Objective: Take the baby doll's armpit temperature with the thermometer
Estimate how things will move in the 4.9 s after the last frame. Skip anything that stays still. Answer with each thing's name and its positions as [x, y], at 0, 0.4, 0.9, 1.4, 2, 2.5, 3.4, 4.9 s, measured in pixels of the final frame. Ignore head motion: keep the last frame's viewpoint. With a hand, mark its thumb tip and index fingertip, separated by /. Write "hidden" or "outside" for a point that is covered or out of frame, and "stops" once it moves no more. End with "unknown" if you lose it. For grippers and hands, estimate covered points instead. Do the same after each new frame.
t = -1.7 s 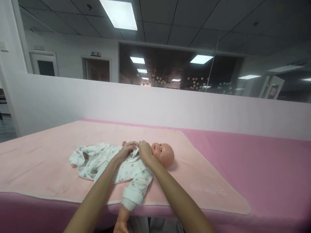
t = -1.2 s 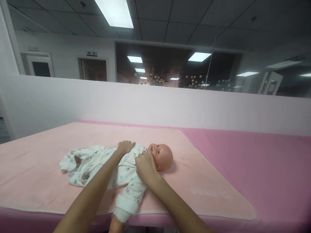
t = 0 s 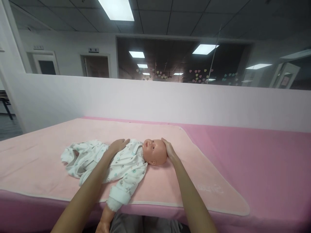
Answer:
right hand: [163, 137]/[159, 139] [162, 138]/[159, 142] [162, 139]/[160, 143] [163, 138]/[161, 139] [163, 137]/[160, 140] [162, 138]/[159, 140] [162, 138]/[159, 141] [132, 144]/[133, 146]

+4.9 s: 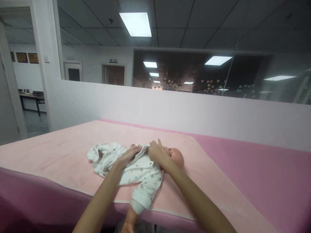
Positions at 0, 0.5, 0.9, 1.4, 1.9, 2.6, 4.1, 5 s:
thermometer with blue end: hidden hidden [151, 141] [151, 137] [152, 138] [171, 188] hidden hidden
left hand: [142, 147]/[144, 150] [142, 146]/[144, 150] [142, 147]/[143, 149] [144, 154]/[146, 149] [146, 158]/[148, 153] [149, 160]/[150, 159] [150, 155]/[149, 157] [151, 153]/[148, 159]
right hand: [149, 151]/[149, 152] [158, 151]/[155, 153] [165, 138]/[162, 138] [163, 140]/[162, 137] [164, 139]/[163, 136] [179, 199]/[174, 194] [152, 157]/[151, 159] [152, 156]/[152, 158]

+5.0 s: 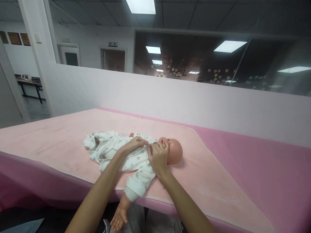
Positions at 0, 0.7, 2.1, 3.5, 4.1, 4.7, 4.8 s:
left hand: [149, 143]/[146, 149] [149, 147]/[149, 148] [148, 147]/[148, 147] [141, 138]/[144, 141] [136, 151]/[139, 149] stops
right hand: [150, 146]/[149, 148] [152, 145]/[150, 147] [153, 146]/[150, 147] [137, 150]/[136, 150] [140, 149]/[139, 150] stops

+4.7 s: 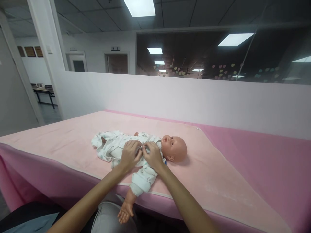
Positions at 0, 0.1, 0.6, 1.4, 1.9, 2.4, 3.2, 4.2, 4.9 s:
left hand: [140, 148]/[142, 147] [140, 148]/[142, 146] [139, 148]/[141, 143] [139, 146]/[142, 145] [138, 145]/[141, 146] [135, 147]/[139, 147] [128, 150]/[130, 147] [126, 150]/[129, 149] [129, 151]/[131, 149]
right hand: [144, 146]/[143, 147] [145, 146]/[143, 148] [145, 146]/[142, 147] [143, 150]/[141, 146] [143, 149]/[141, 146] [142, 147]/[141, 146] [132, 146]/[133, 147] stops

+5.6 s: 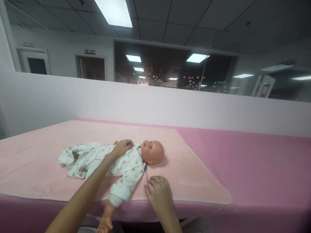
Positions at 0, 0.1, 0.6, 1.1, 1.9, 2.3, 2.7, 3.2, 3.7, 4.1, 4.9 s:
thermometer with blue end: [147, 175] [149, 174] [151, 147] [134, 133] [135, 130] [140, 133] [136, 128] [140, 119] [131, 126] [135, 125] [134, 133]
right hand: [149, 185]/[149, 186] [155, 182]/[152, 185] [161, 131]/[168, 141] [142, 123]/[150, 125] [147, 124]/[153, 129] [151, 124]/[156, 128] [146, 120]/[152, 126] [146, 120]/[150, 125] [142, 119]/[149, 124] [143, 120]/[150, 124] [144, 121]/[150, 126]

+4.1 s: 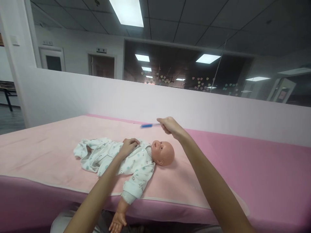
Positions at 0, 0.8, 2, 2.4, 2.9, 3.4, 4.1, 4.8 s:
thermometer with blue end: [152, 125] [150, 133] [159, 174] [159, 170] [157, 168] stops
left hand: [136, 143]/[139, 144] [137, 143]/[139, 144] [143, 151]/[144, 150] [142, 150]/[144, 149] [137, 149]/[140, 148] [138, 148]/[141, 149] [141, 146]/[143, 146] [141, 149]/[143, 146]
right hand: [157, 120]/[166, 125] [158, 121]/[165, 127] [168, 175]/[167, 183] [167, 173]/[165, 177] [137, 151]/[133, 147] [141, 151]/[137, 146] [143, 150]/[138, 145] [143, 149]/[138, 145]

